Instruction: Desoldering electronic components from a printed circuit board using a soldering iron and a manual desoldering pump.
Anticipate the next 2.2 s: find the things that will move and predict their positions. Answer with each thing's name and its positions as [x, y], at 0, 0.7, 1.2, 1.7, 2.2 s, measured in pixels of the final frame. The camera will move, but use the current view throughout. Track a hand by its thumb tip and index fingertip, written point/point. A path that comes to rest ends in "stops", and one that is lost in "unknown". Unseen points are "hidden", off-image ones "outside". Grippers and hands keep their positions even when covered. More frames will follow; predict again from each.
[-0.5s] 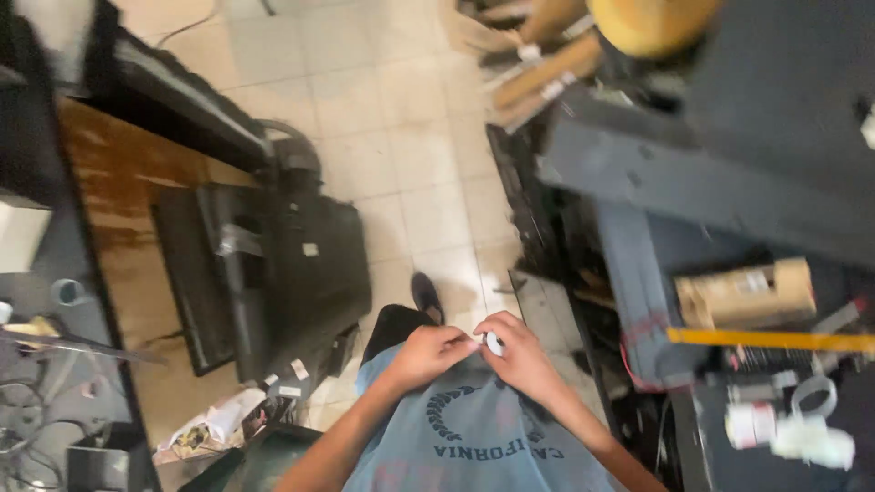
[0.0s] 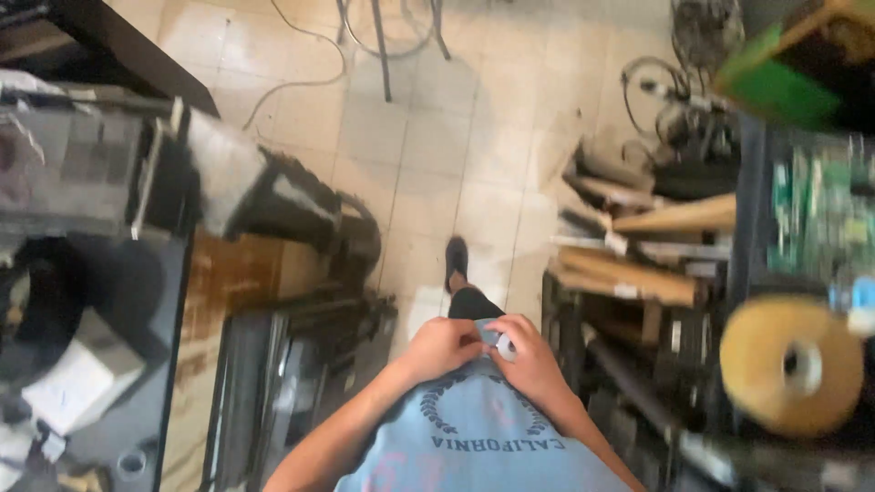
small white round spool: [503, 346] outside [380, 295] [361, 151] [394, 43]
metal chair with round brown seat: [392, 21] [392, 21] [520, 220] [541, 213] [483, 34]
left hand: [486, 348]/[475, 348] outside/[436, 488] [383, 297]/[379, 292] [363, 148]/[369, 156] [386, 38]/[401, 46]
right hand: [488, 348]/[487, 327] [564, 400]/[593, 377] [651, 286]/[650, 290] [674, 308]/[717, 303] [376, 54]/[394, 22]

